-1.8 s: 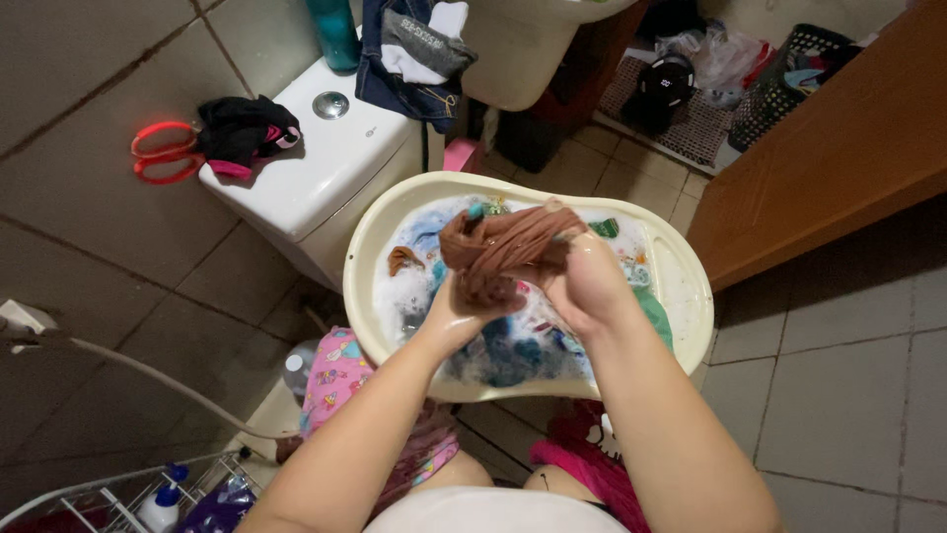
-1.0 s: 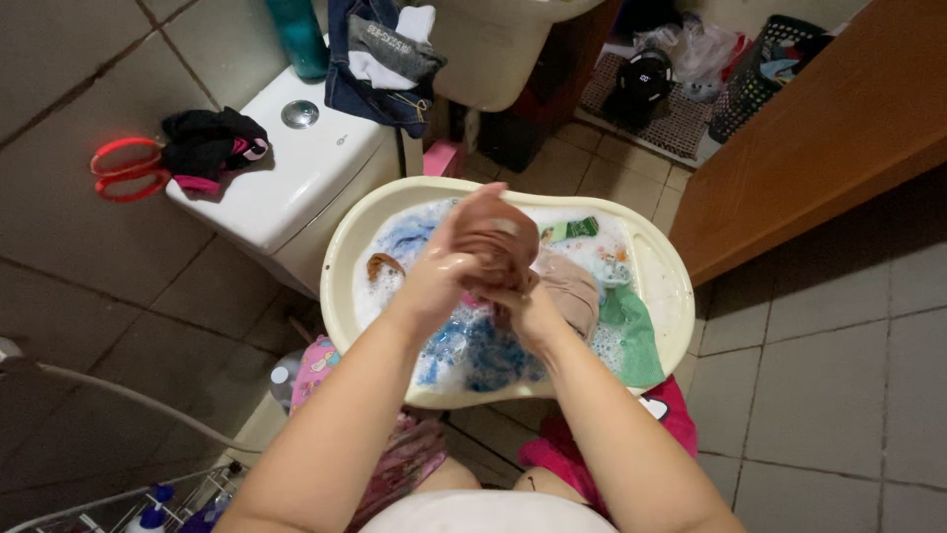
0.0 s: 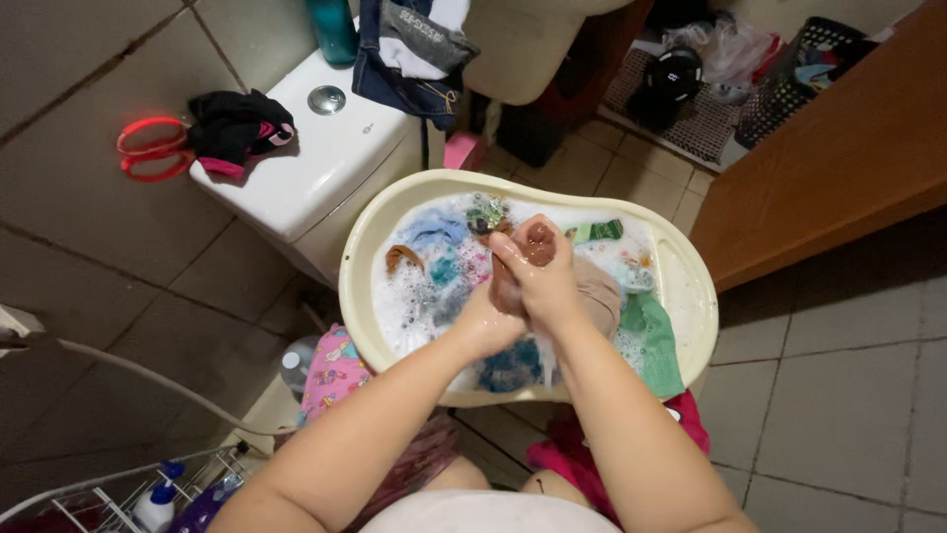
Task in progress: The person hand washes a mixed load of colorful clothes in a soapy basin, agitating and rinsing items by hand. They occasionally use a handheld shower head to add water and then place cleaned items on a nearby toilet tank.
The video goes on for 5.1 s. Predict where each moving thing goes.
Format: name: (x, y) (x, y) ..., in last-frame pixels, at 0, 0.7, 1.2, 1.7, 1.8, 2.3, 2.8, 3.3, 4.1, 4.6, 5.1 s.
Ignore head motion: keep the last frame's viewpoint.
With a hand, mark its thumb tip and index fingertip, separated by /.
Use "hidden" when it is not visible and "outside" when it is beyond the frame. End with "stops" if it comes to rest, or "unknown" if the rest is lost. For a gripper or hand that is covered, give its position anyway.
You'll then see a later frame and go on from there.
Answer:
brown garment: (528, 255) (290, 93) (328, 84) stops
beige garment: (596, 293) (597, 300) (538, 272) (490, 286) (448, 295) (530, 261) (544, 273) (530, 269) (514, 267) (279, 29) (326, 31)
maroon and white striped garment: hidden (572, 299) (572, 299) (572, 299) (572, 299) (572, 299) (572, 299) (572, 299) (572, 299) (546, 311) (527, 294)
left hand: (536, 316)/(529, 293) (323, 154)/(291, 85) (541, 290)/(526, 223) (479, 299)/(480, 295) (481, 308)/(482, 307) (532, 221)/(522, 229) (497, 318)/(479, 218) (519, 298)/(525, 242) (534, 233)/(521, 253) (331, 85)/(269, 40) (512, 294)/(517, 251)
right hand: (493, 243)/(518, 247) (537, 291)/(540, 265) (556, 243)/(558, 228) (569, 284)/(568, 271) (564, 293)/(562, 280) (495, 312)/(532, 239) (549, 259)/(521, 231) (515, 315)/(550, 208) (479, 283)/(483, 252) (542, 294)/(544, 263) (532, 285)/(528, 267)

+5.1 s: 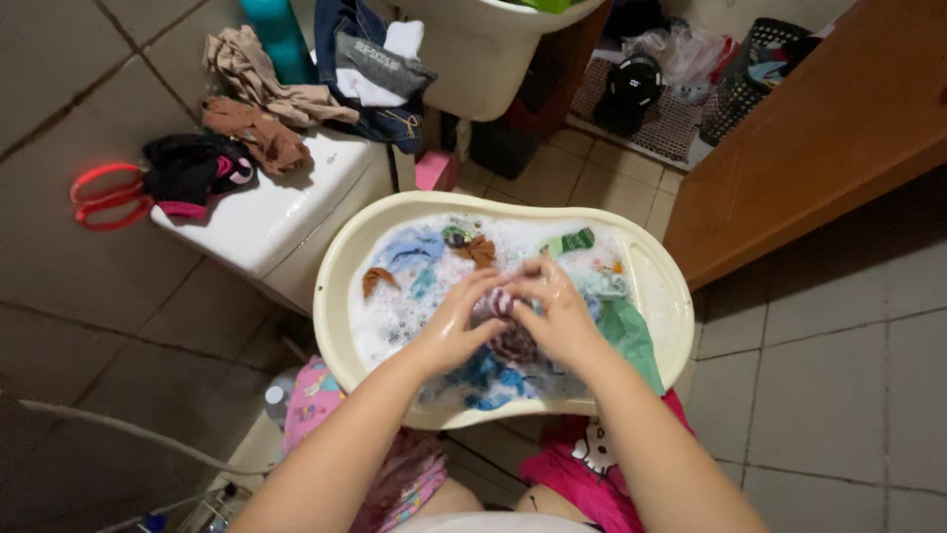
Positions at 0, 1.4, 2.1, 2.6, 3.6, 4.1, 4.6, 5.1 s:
maroon and white striped garment: (507, 326) (482, 293) (518, 268) (287, 139) (234, 119) stops
magenta garment: (492, 296) (492, 296) (492, 296) (492, 296) (492, 296) (516, 316) (483, 310) (525, 300)
left hand: (499, 318)/(499, 275) (423, 295)/(420, 264) (527, 296)/(533, 291) (295, 171)/(275, 154) (503, 282)/(500, 274) (503, 276)/(485, 275) (491, 313)/(481, 300) (524, 255)/(518, 256)
right hand: (518, 306)/(513, 289) (514, 302)/(507, 260) (492, 244)/(495, 245) (514, 299)/(519, 268) (528, 339)/(527, 330) (533, 331)/(530, 323) (534, 327)/(532, 314) (497, 337)/(527, 276)

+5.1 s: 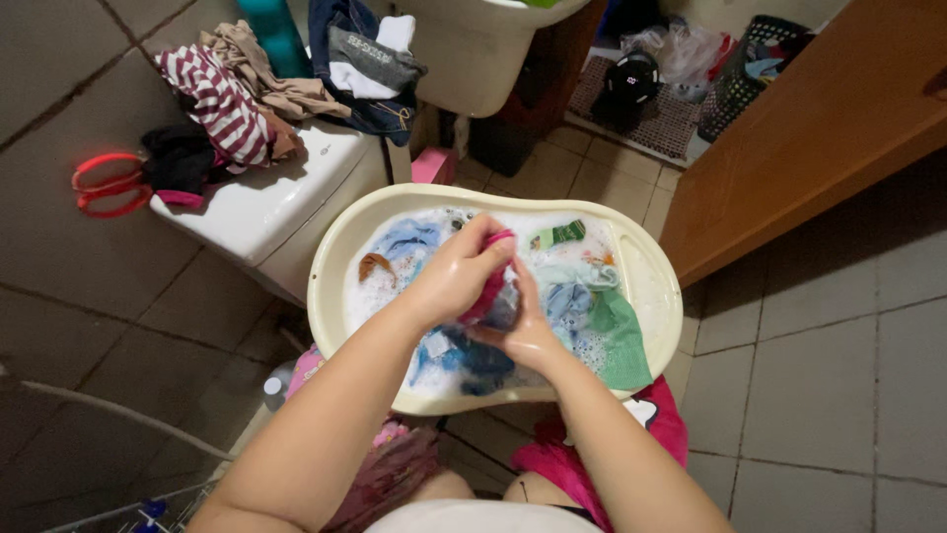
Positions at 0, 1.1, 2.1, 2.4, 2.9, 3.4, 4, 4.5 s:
magenta garment: (490, 278) (453, 270) (272, 84) stops
bright blue garment: (471, 363) (471, 363) (473, 359) (481, 329) (481, 287) (448, 293) (458, 263) (480, 266)
left hand: (502, 246)/(496, 247) (498, 304)/(496, 294) (349, 182)/(295, 139) (477, 342)/(474, 304) (463, 270)/(452, 263) (471, 349)/(475, 341) (415, 211)/(410, 222) (473, 295)/(455, 257)
right hand: (477, 328)/(507, 268) (437, 271)/(445, 244) (489, 356)/(499, 336) (496, 295)/(503, 300) (565, 232)/(565, 237) (538, 309)/(543, 295) (496, 301)/(495, 276) (493, 267)/(521, 215)

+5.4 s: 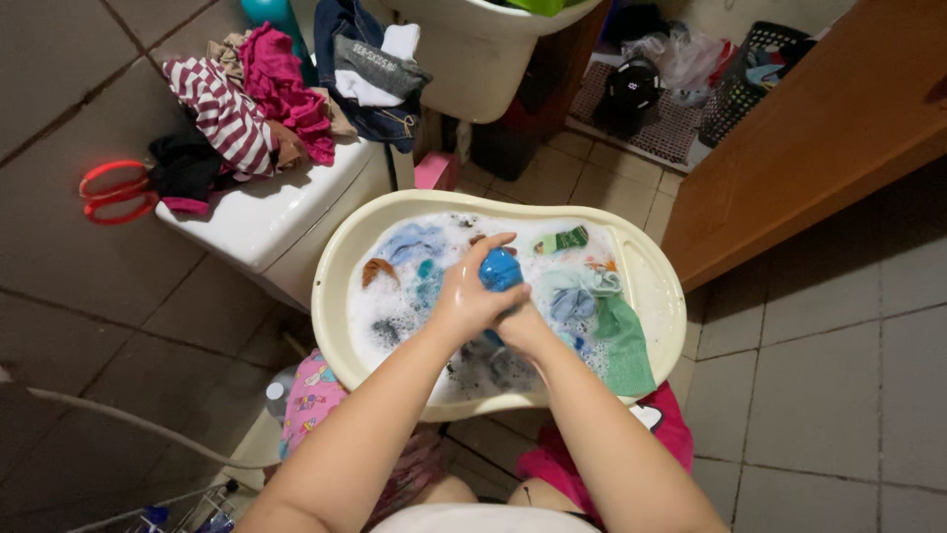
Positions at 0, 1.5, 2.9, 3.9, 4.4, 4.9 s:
bright blue garment: (500, 274) (229, 71) stops
gray-blue garment with blue patches: (571, 308) (572, 316) (522, 329) (510, 282) (505, 290) (486, 302)
left hand: (530, 292)/(507, 233) (372, 209)/(344, 166) (506, 312)/(499, 306) (486, 296)/(489, 255) (540, 320)/(479, 233) (514, 264)/(509, 274)
right hand: (474, 313)/(475, 282) (540, 340)/(542, 299) (542, 341)/(550, 302) (532, 301)/(547, 239) (487, 318)/(497, 288) (468, 318)/(473, 294)

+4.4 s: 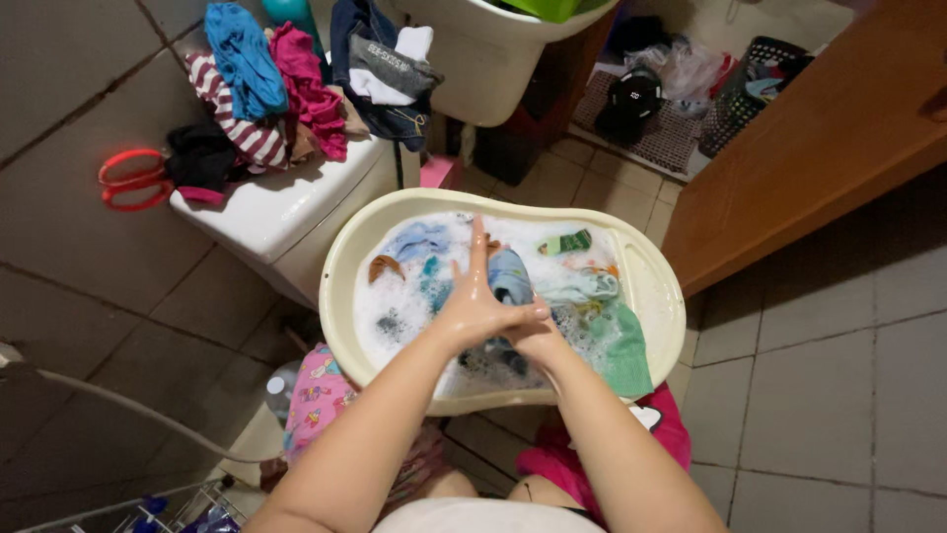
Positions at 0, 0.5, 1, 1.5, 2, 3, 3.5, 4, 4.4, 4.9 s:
gray-blue garment with blue patches: (507, 281) (487, 293) (366, 208) (188, 116) (206, 136) stops
green garment: (624, 349) (624, 349) (624, 349) (619, 318) (555, 280) (535, 294) (507, 266) (492, 265) (508, 272) outside
left hand: (541, 313)/(484, 226) (517, 258)/(512, 268) (384, 231)/(338, 209) (286, 193)/(261, 163) (543, 316)/(535, 271) (529, 296)/(544, 281) (508, 316)/(501, 244) (511, 309)/(516, 294) (497, 299)/(497, 264) (190, 47)/outside
right hand: (488, 312)/(498, 283) (469, 311)/(475, 289) (454, 331)/(456, 263) (598, 347)/(599, 316) (585, 276)/(589, 267) (498, 326)/(516, 281) (492, 261)/(513, 233) (461, 241)/(466, 262) (511, 239)/(511, 248) (569, 312)/(566, 310)

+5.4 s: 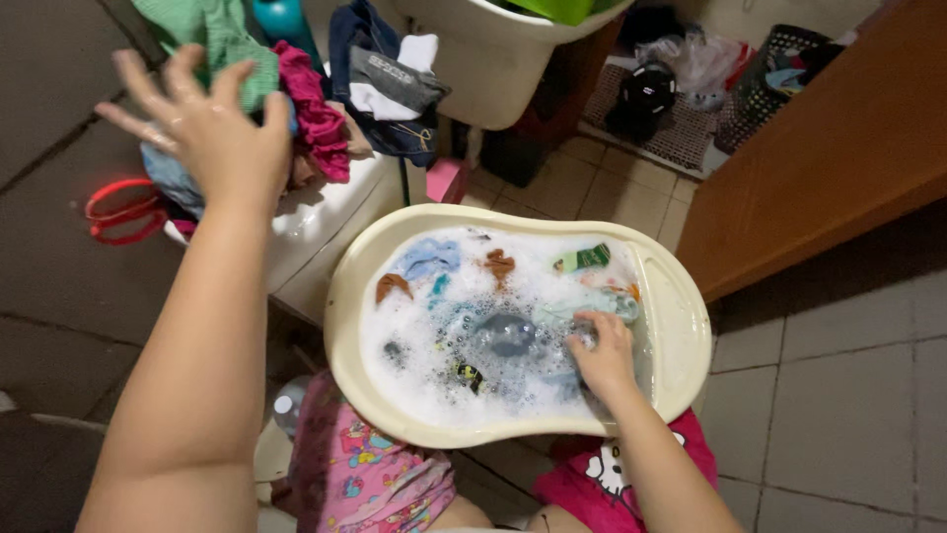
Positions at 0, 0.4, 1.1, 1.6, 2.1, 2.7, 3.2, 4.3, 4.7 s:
light blue garment with blue trim: (506, 335) (506, 335) (540, 335) (546, 347) (533, 297) (525, 305) (500, 306) (151, 115) (151, 115)
mint garment with royal blue band: (599, 306) (599, 306) (599, 306) (599, 306) (599, 306) (599, 306) (599, 306) (599, 306) (549, 310)
left hand: (277, 112)/(260, 93) (490, 349)/(499, 335) (513, 360)/(519, 339) (527, 325)/(529, 326) (513, 287)/(505, 246) (531, 359)/(538, 354) (474, 322)/(476, 282) (445, 302)/(450, 280) (524, 323)/(529, 288)
right hand: (566, 343)/(575, 321) (539, 349)/(543, 337) (570, 346)/(563, 333) (567, 349)/(564, 318) (535, 342)/(537, 291) (492, 298)/(496, 303) (514, 301)/(511, 280) (533, 346)/(537, 333) (605, 285)/(603, 282)

